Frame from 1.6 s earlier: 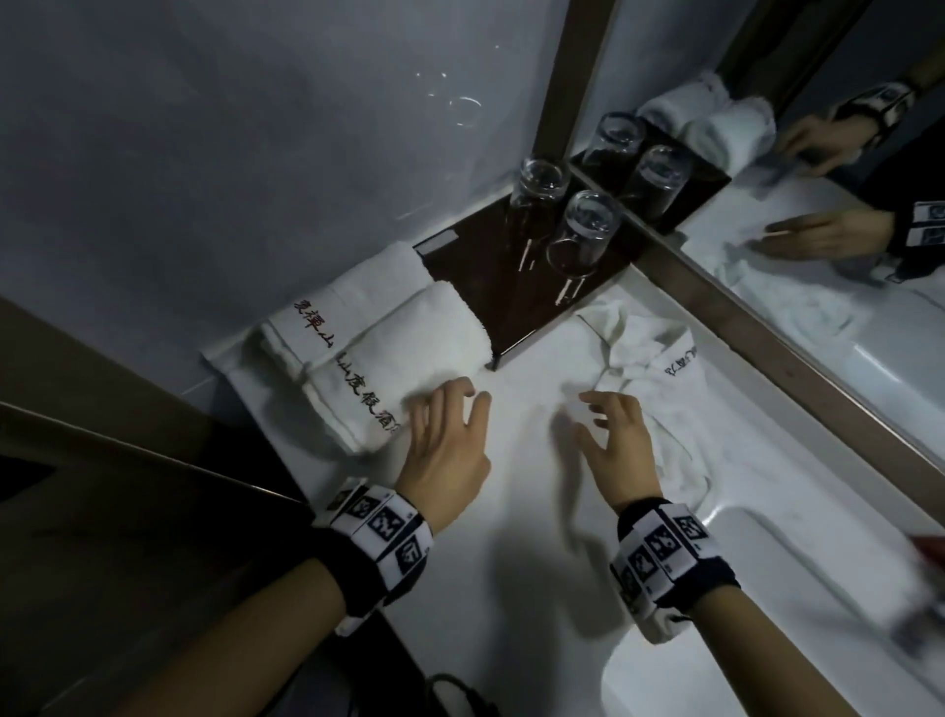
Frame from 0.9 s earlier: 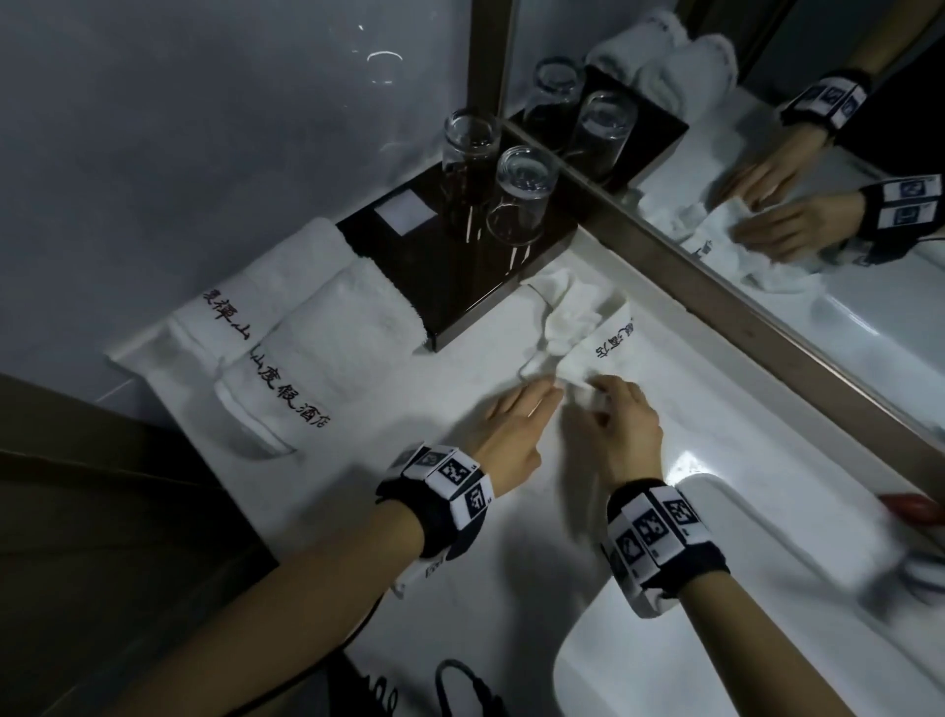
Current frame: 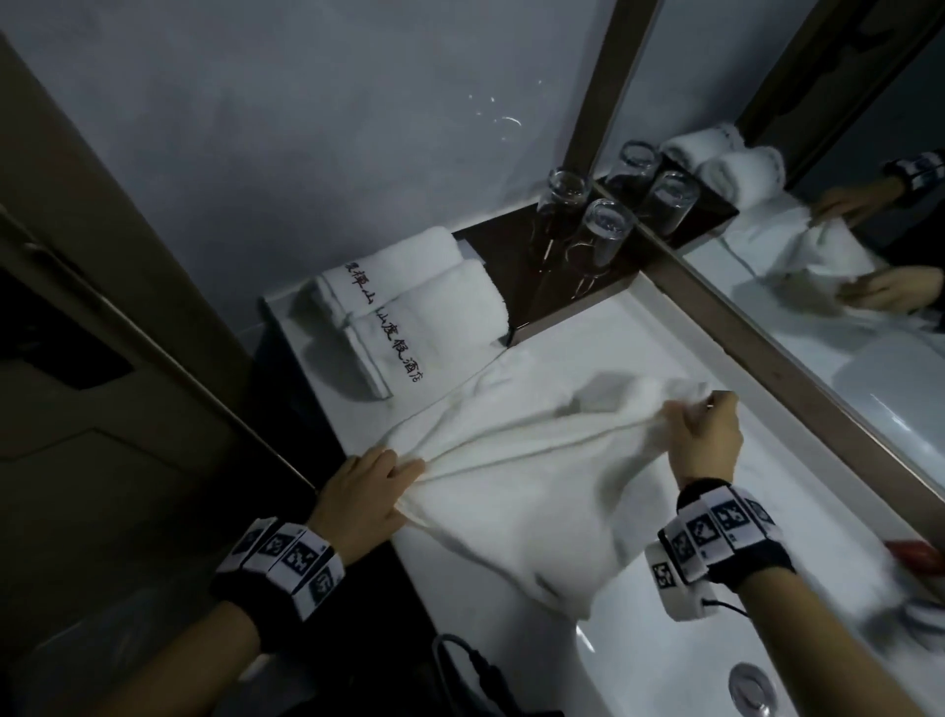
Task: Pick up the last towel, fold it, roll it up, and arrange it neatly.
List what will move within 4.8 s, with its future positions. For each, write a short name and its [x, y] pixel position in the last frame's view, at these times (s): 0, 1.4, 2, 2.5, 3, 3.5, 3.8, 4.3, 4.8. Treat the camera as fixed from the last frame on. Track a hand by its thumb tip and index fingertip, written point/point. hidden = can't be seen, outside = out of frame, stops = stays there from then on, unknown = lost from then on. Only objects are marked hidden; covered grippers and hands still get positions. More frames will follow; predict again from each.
white hand towel with lettering: [532, 466] [535, 460] [529, 469] [539, 480] [542, 502] [536, 548] [551, 511] [542, 465] [545, 468]
left hand: [403, 508]/[423, 456] [487, 420]/[493, 370] [469, 551]/[517, 529] [484, 553]/[530, 549] [442, 565]/[510, 523] [382, 590]/[410, 604] [429, 470]/[424, 483] [442, 384]/[423, 399] [415, 452]/[439, 418]
right hand: [675, 402]/[694, 404] [616, 484]/[640, 409] [585, 545]/[654, 519] [606, 564]/[615, 552] [646, 620]/[633, 615] [643, 598]/[631, 600] [670, 503]/[669, 514] [655, 414]/[647, 426] [652, 447]/[679, 440]

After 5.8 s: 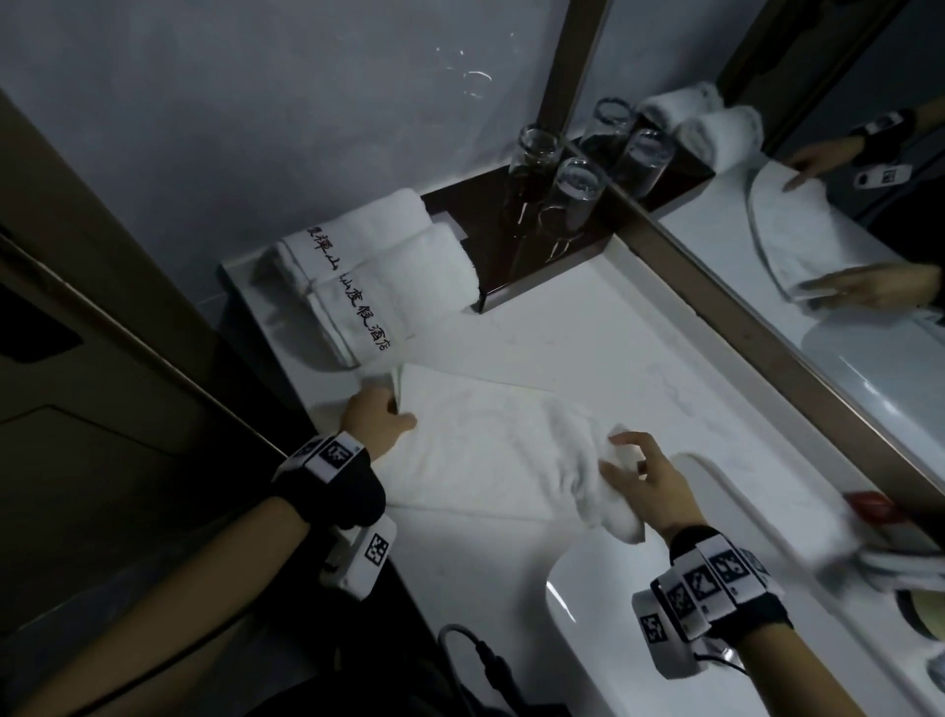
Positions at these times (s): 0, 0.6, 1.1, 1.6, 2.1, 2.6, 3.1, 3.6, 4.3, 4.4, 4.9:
white hand towel with lettering: [502, 451] [523, 430] [492, 422] [465, 486] [473, 469] [468, 473] [465, 479] [465, 477] [473, 454] stops
left hand: [410, 415]/[395, 426] [478, 398]/[500, 361] [531, 528]/[545, 466] [435, 579]/[467, 552] [441, 559]/[449, 543] [439, 551]/[442, 535] [402, 534]/[391, 532] [395, 593]/[419, 556] [406, 481]/[425, 467] [406, 499]/[432, 490] [411, 498]/[436, 473]
right hand: [603, 462]/[611, 443] [618, 507]/[593, 465] [559, 473]/[574, 484] [476, 516]/[487, 533] [522, 403]/[537, 361] [480, 612]/[475, 552] [512, 551]/[513, 531] [504, 558]/[507, 546] [517, 481]/[527, 478] [515, 472]/[530, 471] [509, 524]/[515, 489]

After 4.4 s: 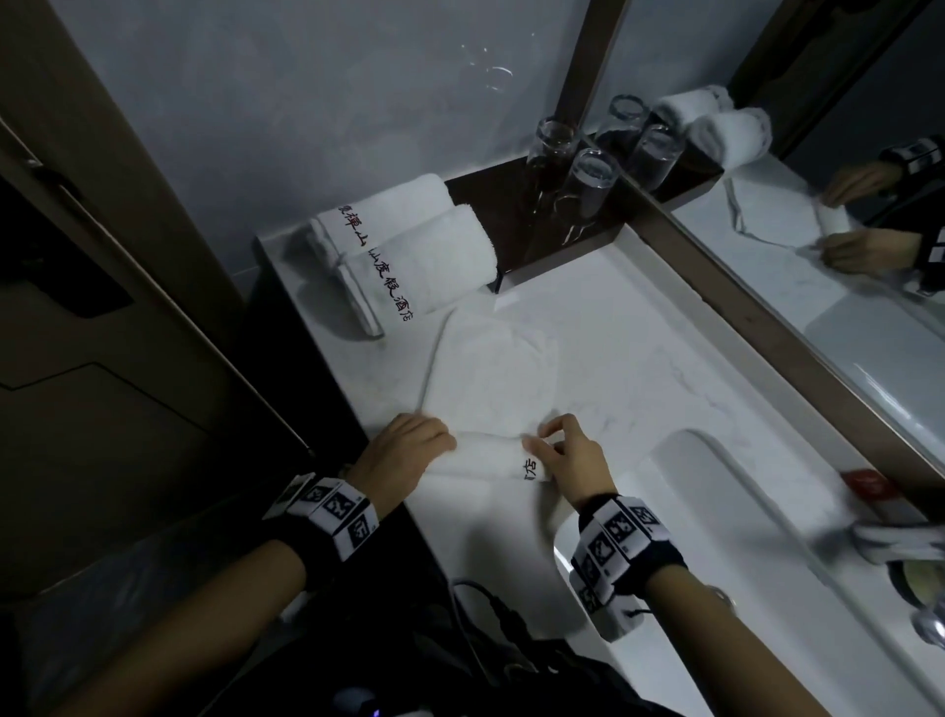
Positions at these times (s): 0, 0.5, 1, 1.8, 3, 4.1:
white hand towel with lettering: [490, 417] [490, 421] [488, 417] [491, 411] [469, 388] [451, 321]
left hand: [426, 454]/[450, 448] [431, 454]/[454, 433] [437, 421]/[446, 401] [441, 416]/[440, 388] [493, 418]/[473, 401] [413, 339]/[416, 362]
right hand: [527, 436]/[542, 437] [521, 482]/[527, 451] [541, 440]/[554, 433] [546, 447]/[556, 408] [486, 447]/[465, 446] [461, 304]/[470, 322]

